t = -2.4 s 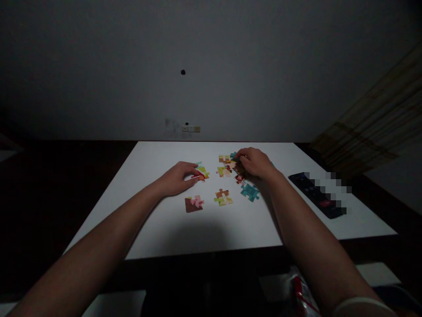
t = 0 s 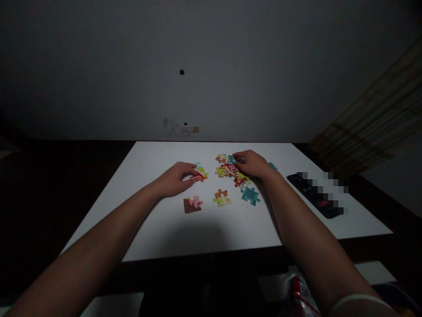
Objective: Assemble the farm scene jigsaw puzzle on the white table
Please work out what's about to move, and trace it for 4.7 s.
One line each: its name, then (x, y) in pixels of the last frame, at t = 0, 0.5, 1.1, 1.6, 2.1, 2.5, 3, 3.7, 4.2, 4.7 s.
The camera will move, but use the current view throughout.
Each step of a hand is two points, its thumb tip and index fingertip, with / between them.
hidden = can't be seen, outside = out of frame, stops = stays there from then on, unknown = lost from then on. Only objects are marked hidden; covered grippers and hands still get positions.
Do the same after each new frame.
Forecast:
red barn puzzle piece with white lettering: (230, 169) (230, 169) (230, 169) (225, 168) (219, 167) (217, 166) (195, 171) (185, 175) stops
left hand: (196, 180)/(203, 176) (196, 180)/(202, 176) (189, 183)/(199, 164) (190, 183)/(198, 164) (191, 182)/(198, 163) (191, 183)/(198, 163) (188, 175)/(194, 158) (184, 170)/(190, 170) (186, 171)/(192, 169) (189, 180)/(188, 170)
right hand: (237, 164)/(232, 158) (237, 164)/(233, 159) (244, 163)/(239, 160) (229, 169)/(229, 163) (220, 171)/(220, 164) (221, 167)/(216, 160) (201, 168)/(202, 165) (199, 181)/(193, 175) stops

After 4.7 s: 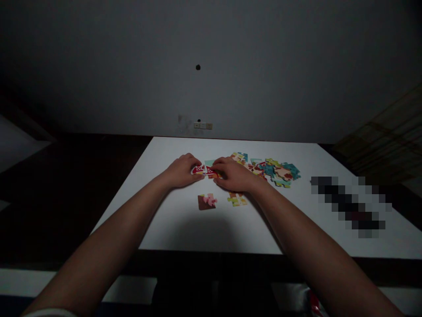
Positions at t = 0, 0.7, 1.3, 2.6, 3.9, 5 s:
pale blue puzzle piece with red roof tip: hidden hidden hidden hidden (258, 159) (192, 160)
left hand: (204, 176)/(203, 167) (200, 168)/(201, 162) (203, 167)/(203, 162) (199, 173)/(202, 160) (201, 166)/(203, 158) (194, 162)/(196, 154)
right hand: (216, 179)/(209, 172) (216, 179)/(209, 173) (216, 179)/(208, 173) (235, 151)/(227, 148) (263, 164)/(259, 154) unknown

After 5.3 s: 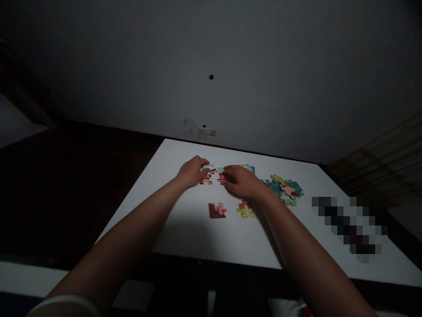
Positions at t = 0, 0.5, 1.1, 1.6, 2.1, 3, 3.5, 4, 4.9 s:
cream and pink puzzle piece: (288, 190) (288, 190) hidden hidden (290, 187) (280, 200) (271, 207) (277, 216) (277, 216)
teal puzzle piece with brown edge: (273, 213) (273, 213) (273, 213) (273, 213) (273, 213) (273, 213) (273, 213) (285, 219) (295, 227)
right hand: (228, 181)/(221, 175) (228, 182)/(223, 174) (255, 160)/(247, 155) (295, 168)/(286, 166) (295, 191)/(288, 179) (289, 194)/(284, 191) (287, 213)/(285, 206) (285, 221)/(289, 215) (341, 253)/(324, 226)

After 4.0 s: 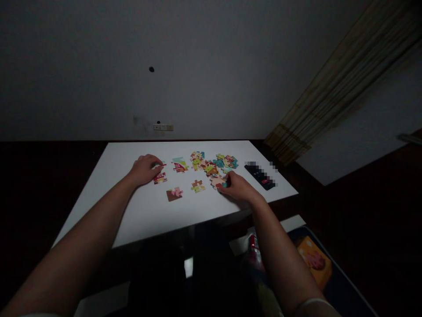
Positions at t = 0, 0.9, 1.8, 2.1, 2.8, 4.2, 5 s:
teal puzzle piece with brown edge: (225, 185) (232, 188) (232, 188) (232, 188) (231, 187) (222, 182) (239, 188)
lime green and orange puzzle piece: (210, 169) (210, 169) (212, 167) (215, 169) (221, 175) stops
right hand: (221, 186)/(225, 181) (252, 193)/(243, 180) (219, 170)/(211, 166) unknown

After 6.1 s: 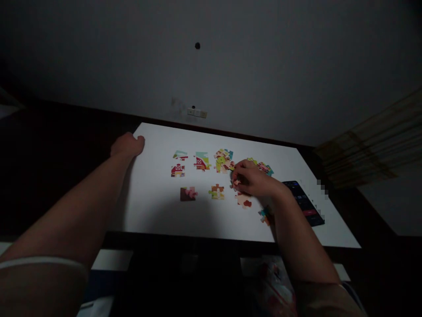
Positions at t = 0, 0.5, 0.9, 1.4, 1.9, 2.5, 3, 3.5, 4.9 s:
teal puzzle piece with brown edge: (265, 216) (265, 216) (265, 216) (265, 216) (265, 216) (265, 216) (265, 215) (261, 216) (198, 188)
red and green barn doorway puzzle piece: (235, 180) (206, 172) (202, 172) stops
right hand: (240, 186)/(234, 181) (206, 171)/(202, 169) (201, 174)/(199, 170) (202, 178)/(197, 175) (203, 179)/(197, 176) (274, 193)/(264, 185) (266, 220)/(267, 213) (260, 223)/(265, 214) (201, 184)/(200, 182)

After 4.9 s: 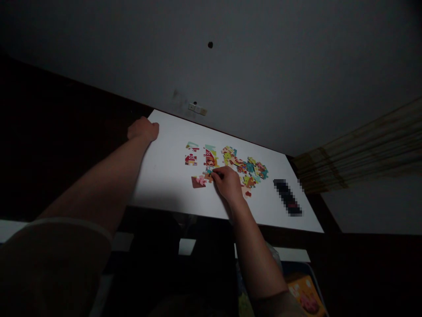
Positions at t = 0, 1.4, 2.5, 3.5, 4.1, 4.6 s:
red puzzle piece with purple patch: hidden hidden (249, 165) (215, 147) (198, 160) (193, 165)
left hand: (155, 125)/(145, 126) (157, 125)/(144, 126) (157, 125)/(145, 124) (157, 123)/(144, 126) (188, 144)/(187, 128) (193, 157)/(197, 138)
right hand: (214, 173)/(212, 171) (241, 164)/(236, 154) (253, 165)/(255, 165) (214, 150)/(209, 143) (202, 159)/(198, 155) (197, 164)/(189, 161)

